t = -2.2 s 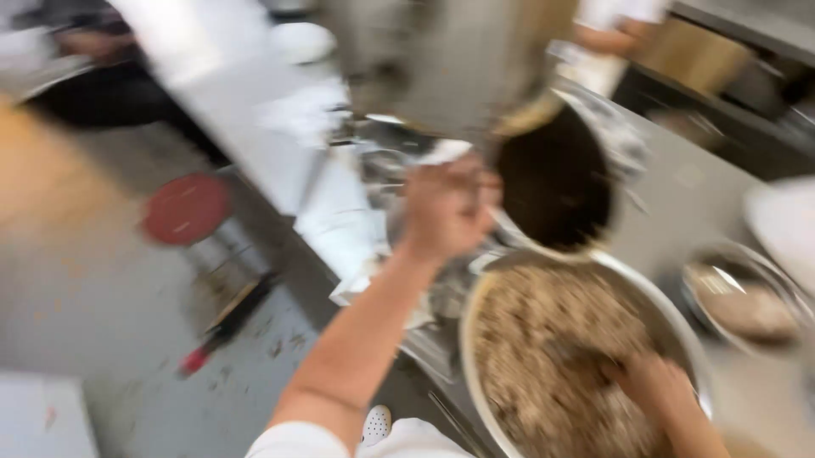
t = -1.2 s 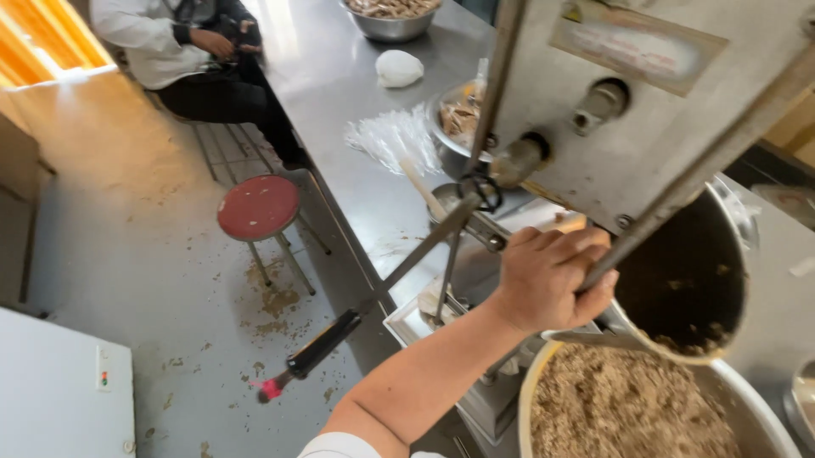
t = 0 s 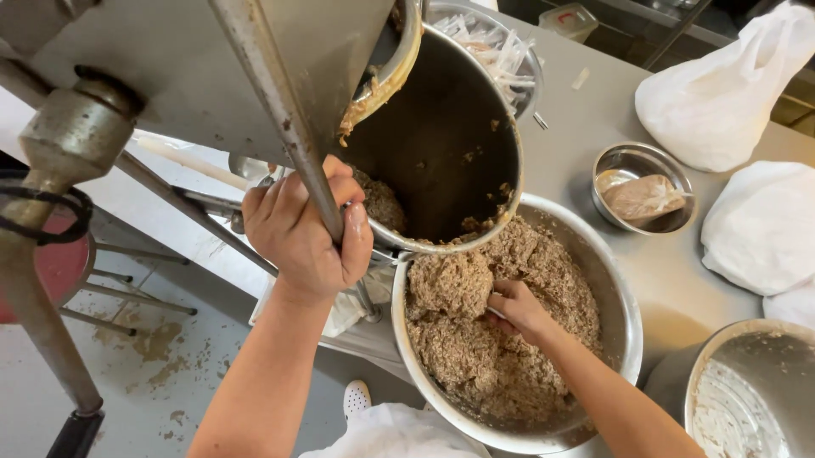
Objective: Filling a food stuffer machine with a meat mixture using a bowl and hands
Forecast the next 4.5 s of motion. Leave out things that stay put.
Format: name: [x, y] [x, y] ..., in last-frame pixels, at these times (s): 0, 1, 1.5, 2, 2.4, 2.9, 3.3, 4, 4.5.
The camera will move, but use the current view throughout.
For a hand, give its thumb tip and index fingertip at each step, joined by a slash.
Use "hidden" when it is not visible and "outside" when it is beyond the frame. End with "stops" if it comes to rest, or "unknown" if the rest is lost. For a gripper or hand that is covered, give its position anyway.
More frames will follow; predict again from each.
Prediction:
metal scoop: [461, 290] [463, 161] [627, 280] [529, 336] [482, 312] [503, 301] [595, 130] [610, 178] [573, 290]
left hand: [361, 207]/[360, 199] [361, 212]/[366, 193] [361, 212]/[366, 201] [359, 201]/[366, 201] [355, 202]/[363, 200] [359, 212]/[361, 204] [373, 212]/[363, 196] [368, 209]/[368, 197] [366, 203]/[376, 201]
right hand: [492, 306]/[484, 306] [508, 136]/[504, 93] [681, 301]/[676, 280] [531, 343]/[535, 338] [497, 322]/[499, 326] [538, 316]/[535, 315] [665, 168]/[652, 99] [674, 218]/[686, 151] [602, 310]/[600, 298]

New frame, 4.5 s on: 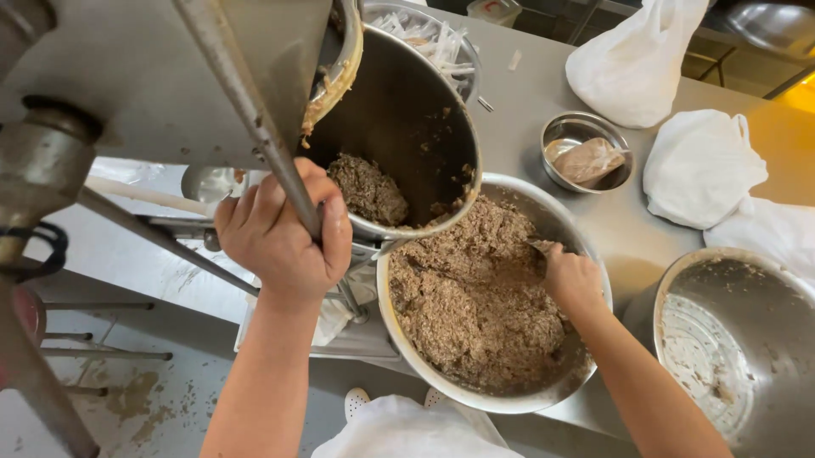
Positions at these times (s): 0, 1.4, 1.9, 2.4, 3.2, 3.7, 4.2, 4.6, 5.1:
metal scoop: [537, 254] [477, 280] [571, 117] [465, 90] [524, 325] [470, 302] [467, 306] [604, 166] [410, 145]
right hand: [566, 267]/[563, 257] [507, 288]/[497, 284] [649, 140]/[626, 97] [532, 112]/[495, 57] [530, 331]/[531, 316] [482, 314]/[478, 310] [502, 320]/[495, 312] [648, 202]/[634, 188] [469, 98]/[434, 73]

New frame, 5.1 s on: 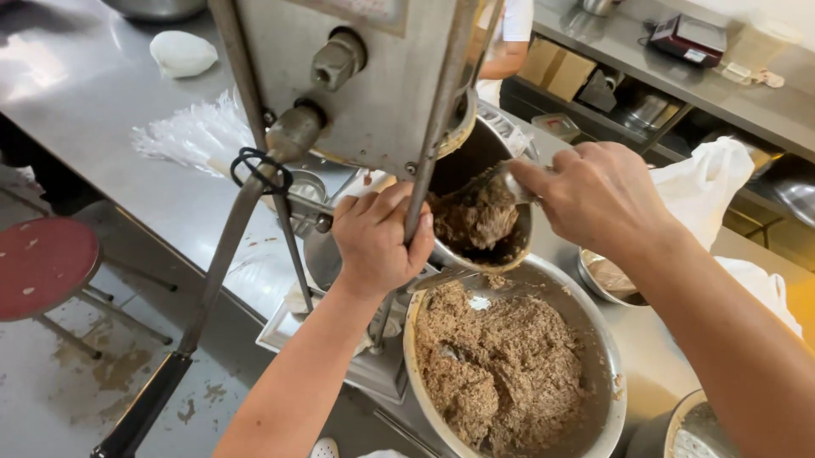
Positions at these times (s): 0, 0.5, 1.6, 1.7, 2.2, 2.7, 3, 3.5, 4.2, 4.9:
metal scoop: [486, 204] [596, 342] [467, 343] [466, 334] [478, 338] [640, 267] [500, 187] [598, 206] [519, 326] [555, 399]
right hand: [543, 182]/[521, 158] [630, 350]/[646, 347] [487, 356]/[489, 335] [487, 354]/[487, 334] [504, 358]/[496, 347] [669, 306]/[666, 305] [558, 192]/[544, 159] [657, 240]/[659, 189] [548, 351]/[546, 337] [596, 407]/[596, 404]

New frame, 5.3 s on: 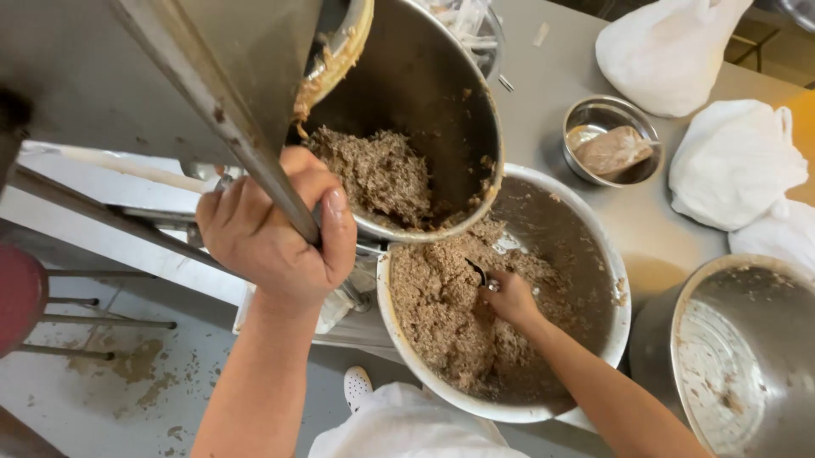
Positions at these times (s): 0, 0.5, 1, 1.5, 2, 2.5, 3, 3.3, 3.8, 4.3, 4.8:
metal scoop: [474, 274] [449, 274] [592, 232] [421, 118] [615, 195] [513, 342] [456, 283] [451, 272] [505, 258] [497, 93] [460, 94]
left hand: [328, 192]/[337, 190] [321, 195]/[336, 193] [343, 197]/[336, 189] [345, 198]/[338, 191] [340, 191]/[345, 187] [333, 187]/[347, 191] [330, 191]/[344, 191] [331, 194]/[346, 196] [347, 195]/[343, 187] stops
right hand: [484, 292]/[486, 277] [480, 290]/[471, 273] [653, 260]/[634, 250] [493, 107]/[461, 57] [655, 239]/[663, 196] [525, 349]/[535, 347] [464, 305]/[475, 280] [468, 294]/[478, 267] [550, 278]/[543, 264] [559, 125]/[547, 52] [531, 87]/[483, 68]

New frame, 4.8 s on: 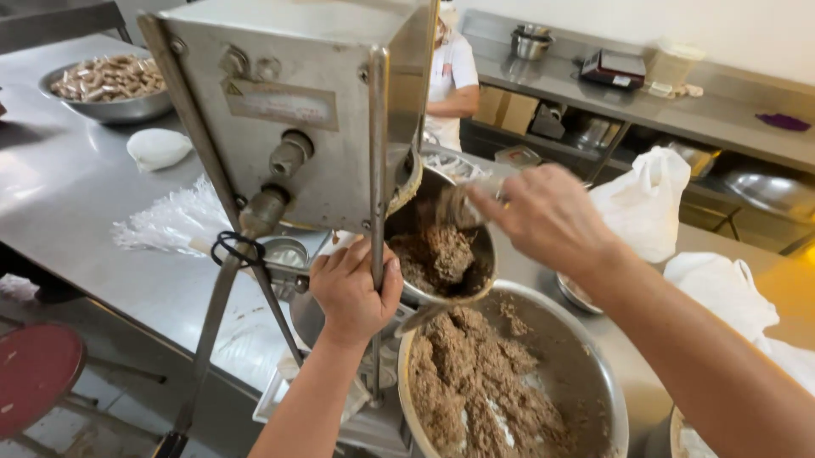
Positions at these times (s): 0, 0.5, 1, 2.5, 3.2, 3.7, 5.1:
metal scoop: [463, 207] [561, 351] [504, 347] [457, 383] [545, 351] [420, 246] [465, 369]
right hand: [504, 206]/[477, 194] [590, 362]/[591, 338] [516, 360]/[520, 350] [462, 394]/[473, 374] [578, 383]/[572, 378] [466, 255]/[444, 235] [525, 386]/[494, 352]

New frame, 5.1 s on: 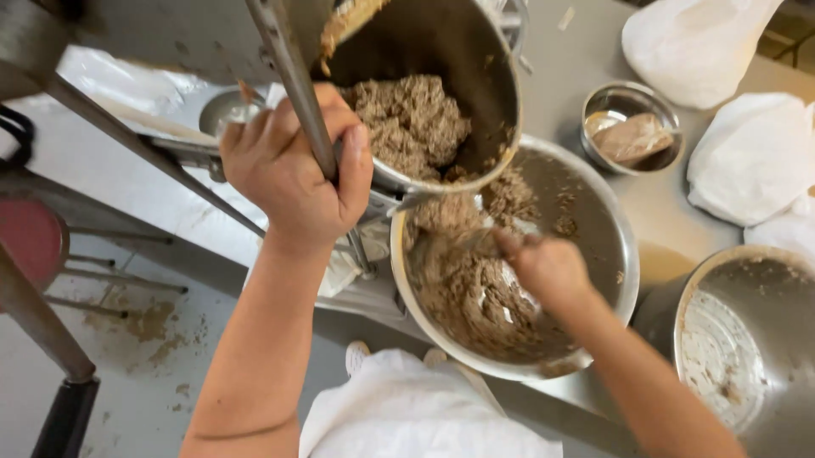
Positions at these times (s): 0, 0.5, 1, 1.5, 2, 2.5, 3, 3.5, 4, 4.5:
metal scoop: [461, 247] [436, 277] [545, 214] [480, 250] [543, 238] [517, 253] [444, 273] [480, 251] [492, 57] [424, 58]
right hand: [526, 264]/[495, 229] [501, 299]/[461, 270] [598, 236]/[583, 206] [520, 271]/[518, 239] [578, 253]/[577, 234] [534, 274]/[545, 265] [459, 297]/[462, 268] [510, 289]/[511, 290] [564, 101]/[551, 49] [504, 59]/[471, 19]

